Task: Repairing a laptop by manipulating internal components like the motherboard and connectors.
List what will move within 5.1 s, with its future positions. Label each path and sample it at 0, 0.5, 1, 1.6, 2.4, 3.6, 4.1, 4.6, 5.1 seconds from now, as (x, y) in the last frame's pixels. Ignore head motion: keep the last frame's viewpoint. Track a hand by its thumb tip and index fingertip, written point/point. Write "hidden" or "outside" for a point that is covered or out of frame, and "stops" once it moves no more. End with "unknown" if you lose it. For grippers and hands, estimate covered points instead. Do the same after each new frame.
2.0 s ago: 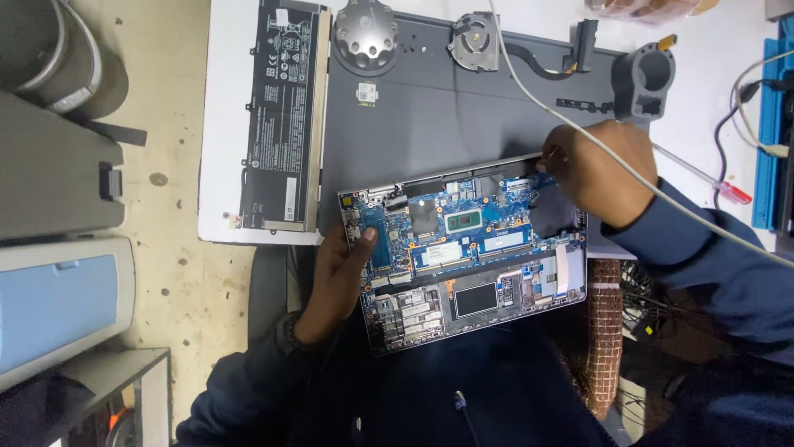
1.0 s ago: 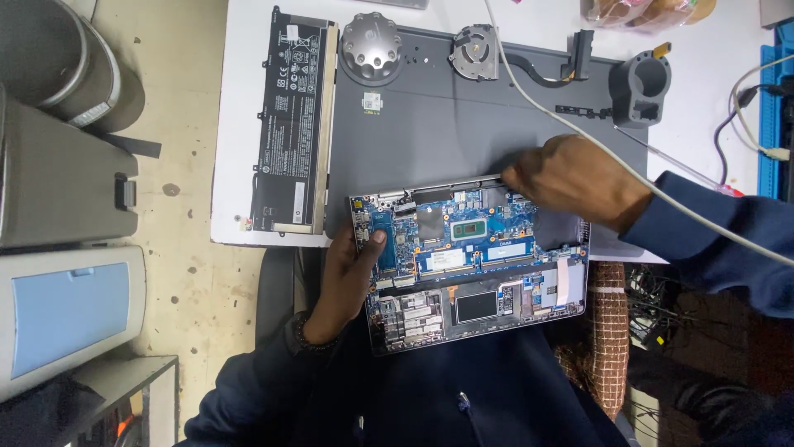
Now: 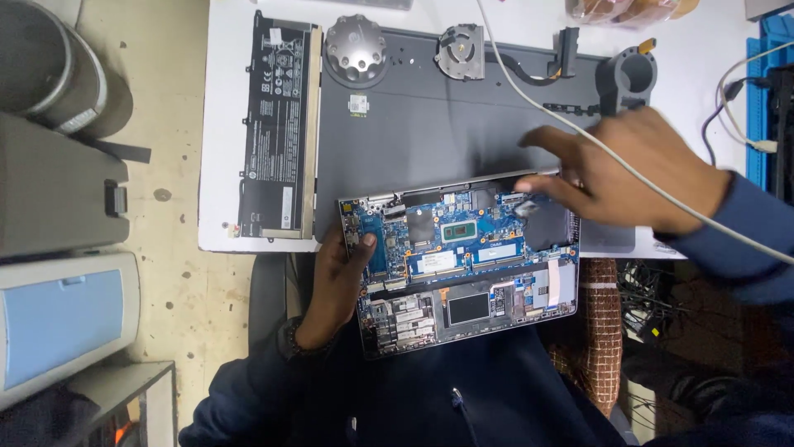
left hand: (369, 236)/(374, 219) (373, 233)/(376, 218) (377, 227)/(384, 212) (374, 228)/(375, 199) (370, 232)/(365, 201) (368, 234)/(361, 201) (368, 236)/(359, 202) (372, 246)/(357, 231) (398, 228)/(371, 233)
right hand: (530, 190)/(540, 147) (534, 254)/(530, 234) (550, 226)/(552, 210) (535, 220)/(545, 211) (563, 225)/(568, 221) (575, 213)/(584, 213) (586, 205)/(593, 201) (589, 201)/(594, 194) (588, 197)/(593, 192)

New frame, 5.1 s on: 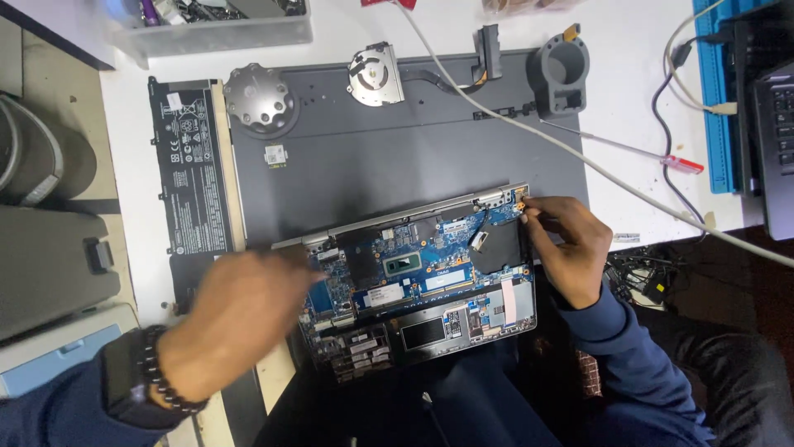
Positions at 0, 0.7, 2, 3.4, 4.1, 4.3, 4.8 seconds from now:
open silver laptop with exposed blue motherboard: (412, 286) (407, 284) (408, 279) (427, 286) (442, 256) (428, 256) (391, 223)
left hand: (329, 285)/(305, 294) (497, 226)/(503, 202) (494, 213)/(491, 226) (302, 382)/(300, 357) (336, 324)/(319, 350) (315, 314)/(294, 343) (296, 271)/(293, 301)
right hand: (525, 213)/(529, 207) (523, 216)/(530, 208) (526, 176)/(521, 169) (527, 200)/(523, 181) (527, 161)/(556, 167) (450, 224)/(442, 184) (344, 172)/(330, 160)

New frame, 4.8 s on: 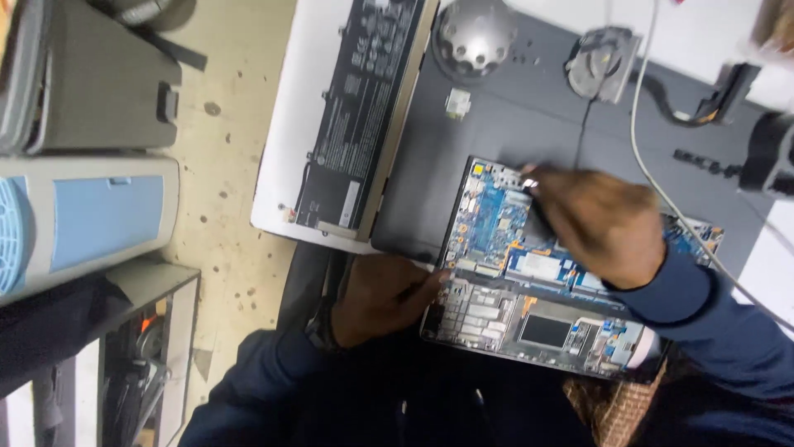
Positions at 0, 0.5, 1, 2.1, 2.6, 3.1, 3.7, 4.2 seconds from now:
left hand: (446, 280)/(419, 301) (445, 268)/(443, 256) (456, 281)/(459, 253) (524, 315)/(509, 306) (591, 308)/(602, 298) (578, 300)/(594, 289) (585, 305)/(593, 296) (578, 297)/(586, 290)
right hand: (542, 196)/(533, 175) (555, 288)/(551, 259) (559, 308)/(536, 283) (596, 362)/(603, 344) (630, 352)/(643, 328) (652, 329)/(655, 313) (640, 323)/(643, 318) (642, 331)/(640, 325)

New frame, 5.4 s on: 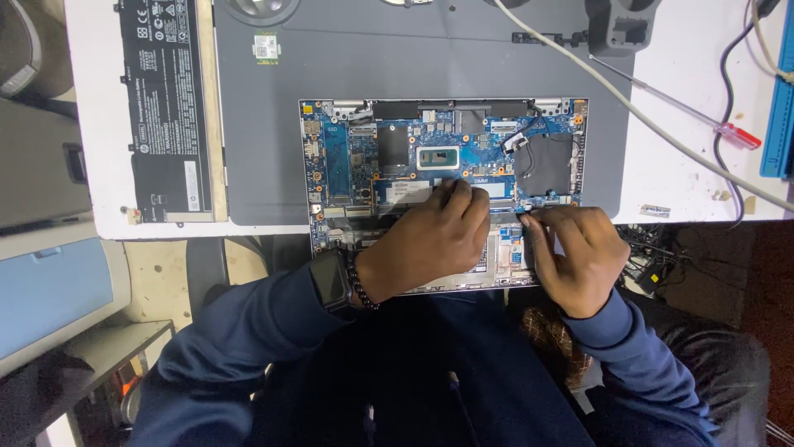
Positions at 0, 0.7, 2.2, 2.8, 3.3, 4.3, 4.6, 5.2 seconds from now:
left hand: (476, 222)/(474, 207) (473, 224)/(474, 208) (469, 233)/(475, 212) (457, 245)/(475, 211) (445, 235)/(467, 211) (445, 214)/(438, 152) (433, 222)/(424, 178) (293, 290)/(301, 277)
right hand: (527, 216)/(530, 216) (524, 213)/(533, 226) (572, 210)/(577, 207) (547, 232)/(570, 209) (568, 217)/(575, 200) (549, 216)/(552, 193) (551, 248)/(541, 244) (560, 184)/(581, 170)

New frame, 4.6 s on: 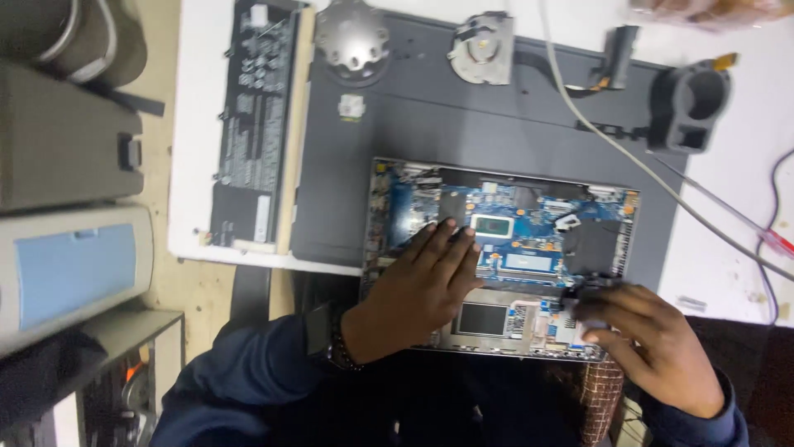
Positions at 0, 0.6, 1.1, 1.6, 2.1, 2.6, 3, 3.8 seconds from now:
open silver laptop with exposed blue motherboard: (496, 262) (496, 262) (484, 266) (492, 289) (574, 427) outside outside outside
left hand: (478, 287)/(476, 244) (333, 328)/(340, 315) (364, 304)/(388, 285) (356, 308)/(380, 302) outside/(515, 421) outside outside outside
right hand: (590, 332)/(579, 324) (604, 269)/(628, 260) (468, 287)/(489, 236) (446, 325)/(486, 253) outside/(593, 372) outside/(680, 405) outside/(673, 402) outside/(665, 395)

